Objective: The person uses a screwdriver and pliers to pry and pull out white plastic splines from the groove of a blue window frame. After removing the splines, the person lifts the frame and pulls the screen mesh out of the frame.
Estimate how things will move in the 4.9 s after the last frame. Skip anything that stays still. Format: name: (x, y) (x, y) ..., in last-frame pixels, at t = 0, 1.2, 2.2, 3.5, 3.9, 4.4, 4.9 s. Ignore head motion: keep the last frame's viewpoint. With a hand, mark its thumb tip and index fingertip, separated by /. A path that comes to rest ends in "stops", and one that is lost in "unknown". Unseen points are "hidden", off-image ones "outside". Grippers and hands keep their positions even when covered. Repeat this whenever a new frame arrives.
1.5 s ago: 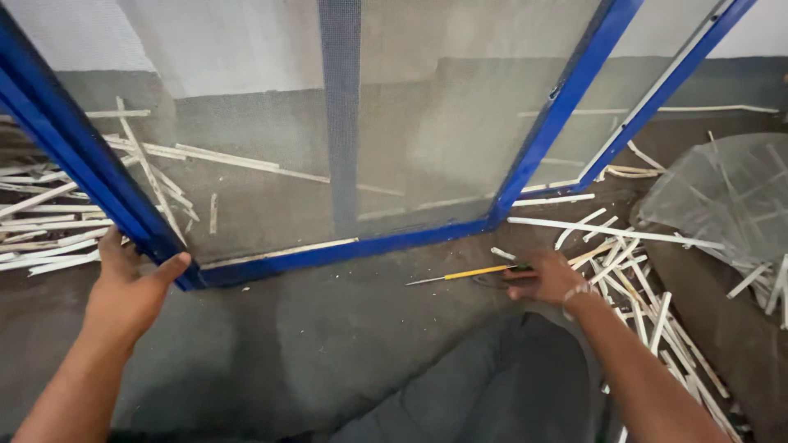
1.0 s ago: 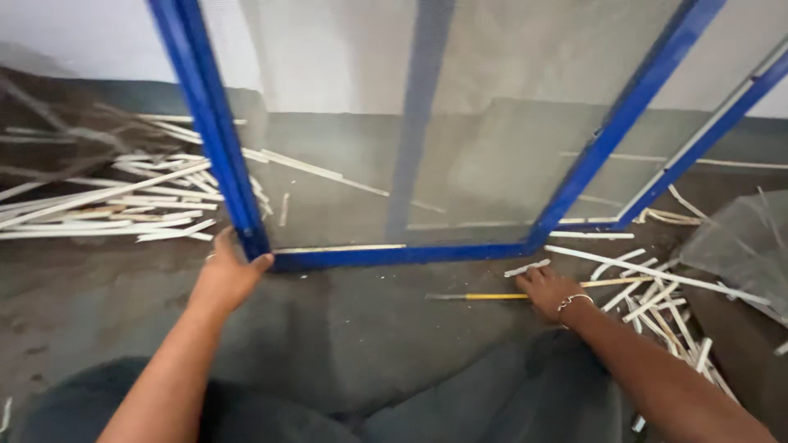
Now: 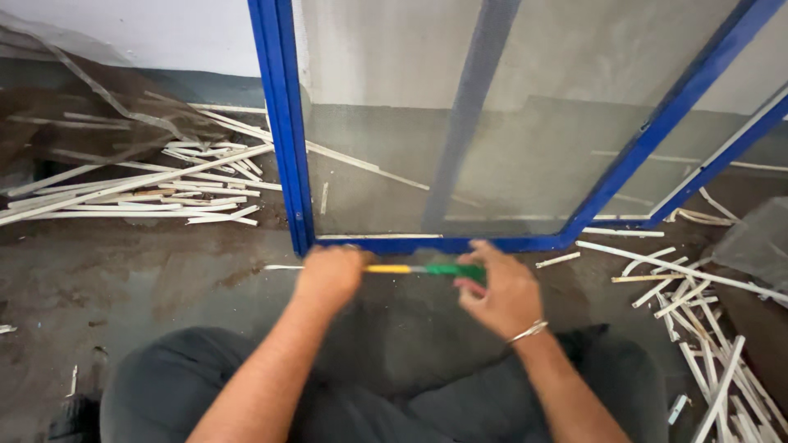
green-handled screwdriver with yellow shaft: (388, 268) (433, 173) (456, 164) (441, 149) stops
red-handled pliers: (465, 281) (503, 247) (500, 242) (605, 29) (481, 98) (498, 106) (503, 277)
left hand: (357, 265)/(367, 263) (450, 136)/(439, 166) (492, 128)/(463, 157) (463, 130)/(446, 150) (466, 132)/(452, 146) (467, 133)/(452, 149) (451, 157)/(442, 136)
right hand: (466, 284)/(476, 247) (498, 245)/(503, 226) (502, 242)/(498, 229) (551, 47)/(571, 4) (500, 98)/(498, 67) (514, 122)/(509, 89) (498, 282)/(503, 273)

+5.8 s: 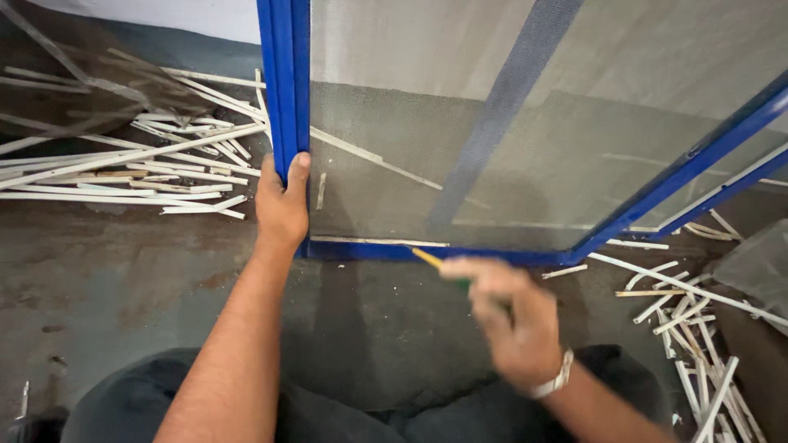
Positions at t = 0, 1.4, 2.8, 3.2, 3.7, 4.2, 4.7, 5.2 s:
green-handled screwdriver with yellow shaft: (453, 271) (498, 298) (477, 302) (465, 301) (495, 304) (492, 291) (477, 308) (492, 295)
right hand: (477, 297)/(482, 295) (538, 334)/(531, 320) (498, 326)/(500, 322) (487, 321)/(491, 324) (507, 318)/(507, 309) (509, 315)/(520, 314) (488, 325)/(492, 327) (499, 316)/(508, 306)

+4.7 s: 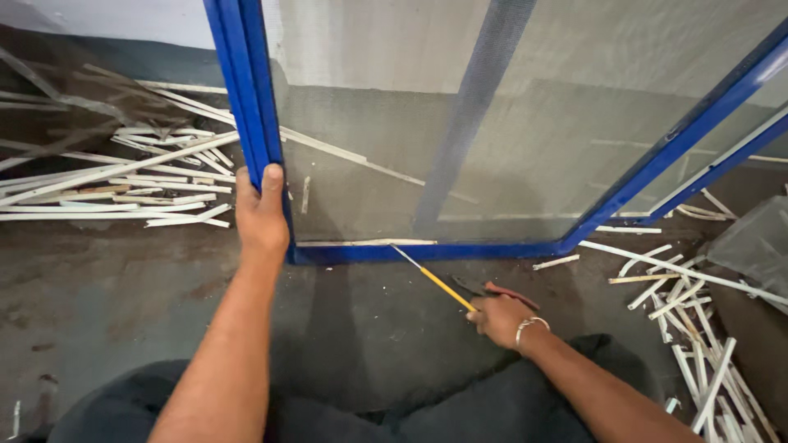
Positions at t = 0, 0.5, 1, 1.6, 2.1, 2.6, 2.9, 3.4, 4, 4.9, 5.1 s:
green-handled screwdriver with yellow shaft: (462, 302) (470, 288) (472, 267) (459, 245) (449, 224) (449, 232) (448, 227) (444, 230) (477, 274) (478, 268) (479, 266)
left hand: (273, 167)/(274, 169) (270, 166)/(264, 166) (269, 166)/(261, 166) (266, 165)/(259, 164) (268, 163)/(261, 164) (269, 164)/(259, 162) (267, 163)/(258, 161) (267, 164)/(264, 167) (273, 170)/(272, 165) stops
right hand: (473, 318)/(478, 320) (477, 309)/(487, 298) (489, 282)/(495, 276) (480, 254)/(486, 249) (463, 229)/(472, 227) (465, 235)/(469, 233) (460, 233)/(467, 231) (454, 238)/(460, 238) (503, 288)/(493, 278) (495, 284)/(504, 282) (496, 281)/(497, 273)

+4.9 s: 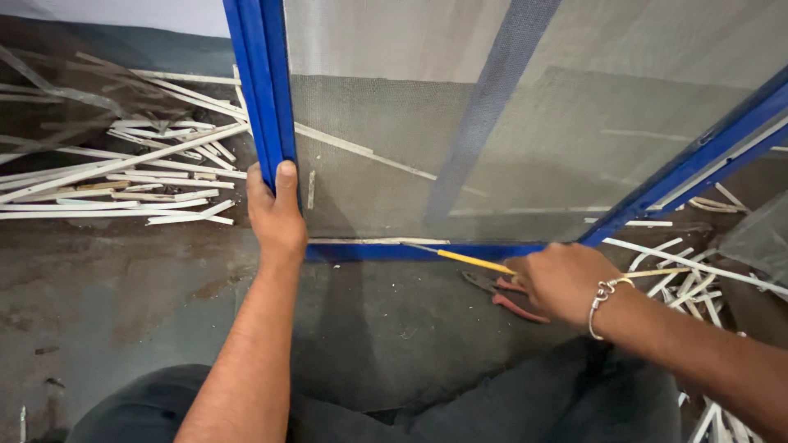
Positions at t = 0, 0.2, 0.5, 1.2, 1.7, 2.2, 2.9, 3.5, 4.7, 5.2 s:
green-handled screwdriver with yellow shaft: (496, 267) (497, 265) (494, 256) (494, 239) (504, 257) (483, 259) (487, 259) (493, 226) (428, 199) (477, 233)
blue window frame with mesh screen: (480, 128) (479, 127) (478, 128) (482, 126) (494, 122) (494, 114) (488, 120) (500, 118) (504, 115) (498, 123)
right hand: (515, 284)/(523, 281) (517, 281)/(515, 272) (520, 275)/(512, 261) (526, 249)/(521, 244) (526, 279)/(508, 251) (500, 273)/(490, 255) (516, 279)/(526, 262) (539, 241)/(535, 218) (421, 193)/(431, 170) (503, 229)/(514, 227)

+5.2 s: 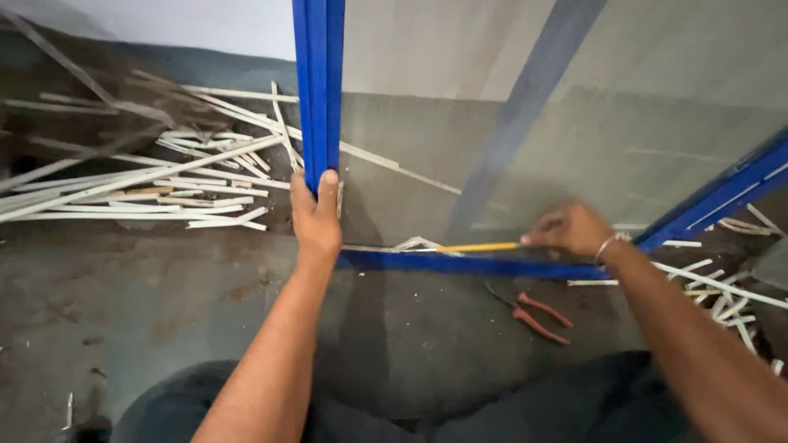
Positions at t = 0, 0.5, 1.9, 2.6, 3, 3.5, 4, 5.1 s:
green-handled screwdriver with yellow shaft: (496, 246) (472, 211) (490, 256) (430, 200) (490, 274) (472, 246) (629, 204) (689, 194)
blue window frame with mesh screen: (520, 139) (546, 129) (509, 122) (538, 125) (536, 131) (519, 118) (527, 121) (507, 123)
white plastic spline: (416, 240) (432, 247) (406, 234) (408, 238) (417, 239) (412, 234) (412, 234) (519, 221)
left hand: (328, 174)/(318, 171) (330, 175)/(322, 175) (334, 171)/(318, 165) (334, 175)/(324, 169) (335, 174)/(322, 167) (320, 187)/(309, 180) (377, 239)/(362, 242) (507, 236)/(503, 222)
right hand: (522, 242)/(533, 241) (484, 193)/(521, 190) (539, 241)/(544, 243) (426, 141)/(447, 134) (543, 294)/(551, 287) (520, 250)/(523, 234) (643, 229)/(654, 224) (628, 224)/(632, 219)

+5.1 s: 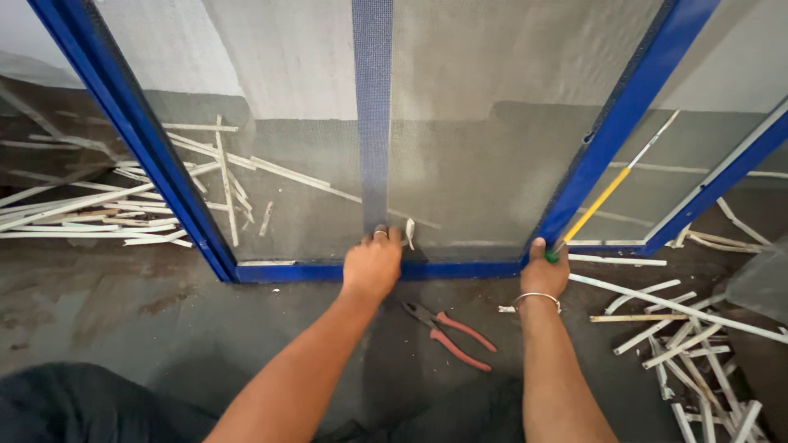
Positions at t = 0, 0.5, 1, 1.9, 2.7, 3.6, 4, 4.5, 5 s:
green-handled screwdriver with yellow shaft: (598, 203) (591, 200) (588, 197) (585, 197) (587, 198) (38, 241) (55, 230) (90, 213) (131, 194)
red-handled pliers: (445, 330) (445, 330) (445, 330) (445, 330) (445, 330) (445, 330) (428, 323) (421, 312) (340, 229)
blue window frame with mesh screen: (376, 135) (372, 138) (371, 145) (370, 148) (375, 142) (302, 148) stops
white plastic spline: (404, 234) (312, 256) (405, 264) (413, 329) hidden hidden hidden hidden hidden
left hand: (397, 250)/(392, 236) (318, 249)/(311, 259) (398, 280)/(390, 263) (398, 339)/(410, 321) (377, 347)/(382, 289) (19, 175)/(27, 221) (38, 161)/(41, 206) (91, 146)/(96, 167) (146, 163)/(164, 161)
right hand: (538, 237)/(546, 233) (536, 238)/(548, 234) (532, 239)/(544, 234) (527, 239)/(540, 235) (512, 224)/(520, 227) (423, 336)/(436, 307) (417, 332)/(428, 310) (405, 326)/(424, 318) (296, 262)/(309, 246)

